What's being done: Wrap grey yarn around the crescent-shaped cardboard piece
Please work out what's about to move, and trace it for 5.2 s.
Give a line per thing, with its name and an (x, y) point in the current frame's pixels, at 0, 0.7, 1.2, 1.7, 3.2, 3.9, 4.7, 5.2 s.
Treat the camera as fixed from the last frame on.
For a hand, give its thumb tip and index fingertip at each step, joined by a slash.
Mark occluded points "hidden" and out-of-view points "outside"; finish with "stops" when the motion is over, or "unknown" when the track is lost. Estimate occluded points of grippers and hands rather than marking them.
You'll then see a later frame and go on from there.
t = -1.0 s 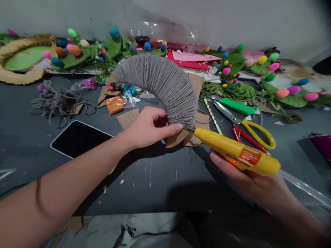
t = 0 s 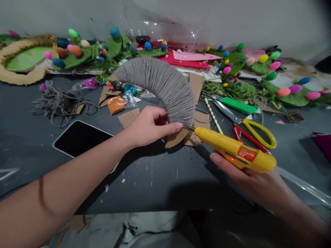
yarn-wrapped cardboard crescent: (164, 84) (168, 84) (171, 85) (172, 88) (174, 89) stops
yellow hot glue gun: (236, 151) (316, 141) (328, 135) (320, 135) stops
left hand: (183, 128)/(171, 132) (183, 125)/(173, 129) (183, 124)/(172, 130) (186, 128)/(177, 130) (186, 131)/(179, 132) stops
right hand: (213, 155)/(212, 150) (253, 148)/(249, 138) (288, 140)/(303, 150) unknown

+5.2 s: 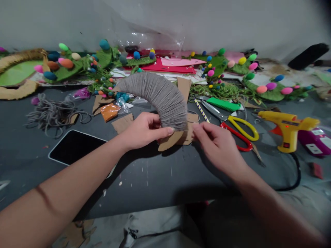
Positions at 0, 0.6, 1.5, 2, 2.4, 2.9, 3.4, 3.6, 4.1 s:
yarn-wrapped cardboard crescent: (162, 95) (153, 89) (148, 86) (147, 86) (148, 87) (149, 87) (149, 88) (153, 92) (163, 97)
red and yellow handled scissors: (228, 123) (227, 123) (205, 139) (202, 137) (204, 135) (226, 126) (211, 136) (214, 134) (224, 138)
left hand: (175, 131)/(169, 134) (170, 123)/(162, 130) (165, 106)/(152, 118) (163, 105)/(151, 117) (163, 105)/(152, 117) (167, 108)/(155, 119) (167, 109)/(158, 118) (171, 119)/(164, 123) (171, 128)/(167, 132)
right hand: (195, 127)/(198, 138) (232, 134)/(236, 128) (201, 151)/(210, 145) (198, 149)/(207, 143) (202, 147)/(213, 144) (215, 138)/(231, 129) (204, 146)/(215, 142) (215, 145)/(225, 133) (232, 148)/(236, 136)

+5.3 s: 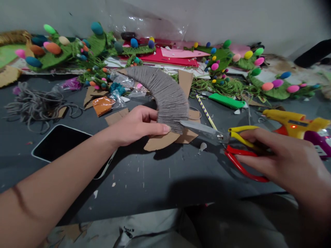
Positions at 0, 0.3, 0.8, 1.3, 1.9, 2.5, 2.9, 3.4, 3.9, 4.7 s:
yarn-wrapped cardboard crescent: (167, 93) (167, 93) (169, 93) (173, 98) (174, 99) (172, 96) (169, 96) stops
red and yellow handled scissors: (227, 141) (228, 141) (239, 121) (228, 126) stops
small whitish scrap: (203, 146) (203, 146) (203, 146) (203, 146) (203, 146) (203, 146) (209, 148) (217, 148) (215, 144) (209, 143)
left hand: (170, 130)/(165, 133) (170, 131)/(166, 134) (172, 133)/(164, 136) (175, 139)/(167, 142) (175, 142)/(165, 144) (174, 136)/(166, 139) (172, 133)/(167, 136) (171, 132)/(168, 133) (170, 133)/(167, 132) (173, 133)/(168, 134)
right hand: (239, 150)/(241, 141) (243, 147)/(243, 142) (238, 133)/(246, 126) (218, 129)/(214, 125) (195, 126)/(196, 129) (234, 116)/(232, 118) (209, 151)/(208, 148) (221, 141)/(221, 140) (211, 141)/(210, 136) (214, 138)/(204, 130)

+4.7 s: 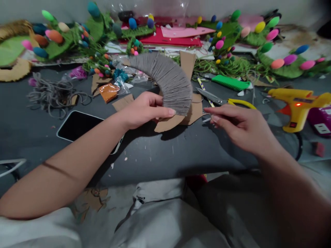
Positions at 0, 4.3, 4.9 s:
yarn-wrapped cardboard crescent: (171, 77) (132, 54) (133, 48)
left hand: (175, 114)/(171, 116) (155, 84)/(149, 92) (160, 91)/(151, 102)

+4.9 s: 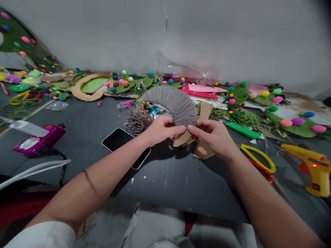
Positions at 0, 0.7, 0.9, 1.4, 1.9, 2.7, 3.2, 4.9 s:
yarn-wrapped cardboard crescent: (177, 103) (178, 104) (177, 104) (176, 105) (176, 104) (188, 101) (210, 99) (197, 110)
loose grey yarn bundle: (138, 120) (138, 120) (138, 120) (138, 120) (138, 120) (138, 120) (136, 121) (127, 103)
left hand: (187, 129)/(178, 135) (186, 129)/(178, 134) (186, 129)/(179, 133) (185, 128)/(178, 132) (186, 130)/(180, 133) (154, 112)/(150, 97) (138, 90)/(138, 94) (128, 102)/(129, 98)
right hand: (188, 130)/(192, 134) (193, 129)/(191, 131) (198, 121)/(196, 121) (197, 123)/(199, 126) (190, 126)/(191, 135) (205, 117)/(205, 123) (222, 109)/(222, 117) (220, 117)/(225, 112)

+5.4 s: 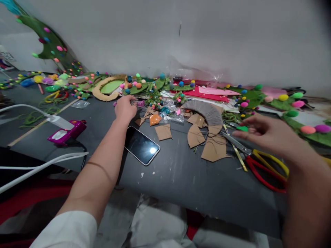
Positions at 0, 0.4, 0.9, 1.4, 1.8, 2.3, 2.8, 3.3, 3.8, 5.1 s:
loose grey yarn bundle: (135, 103) (136, 103) (137, 103) (141, 105) (152, 107) (183, 130) (190, 137) (187, 135) (188, 133) (183, 132)
left hand: (135, 104)/(135, 100) (137, 104)/(136, 100) (139, 104)/(138, 100) (143, 105)/(144, 101) (154, 105)/(157, 103) (182, 130)/(187, 128) (192, 138)/(190, 136) (190, 134)/(183, 136) (181, 133)/(181, 126) (167, 120)/(165, 121)

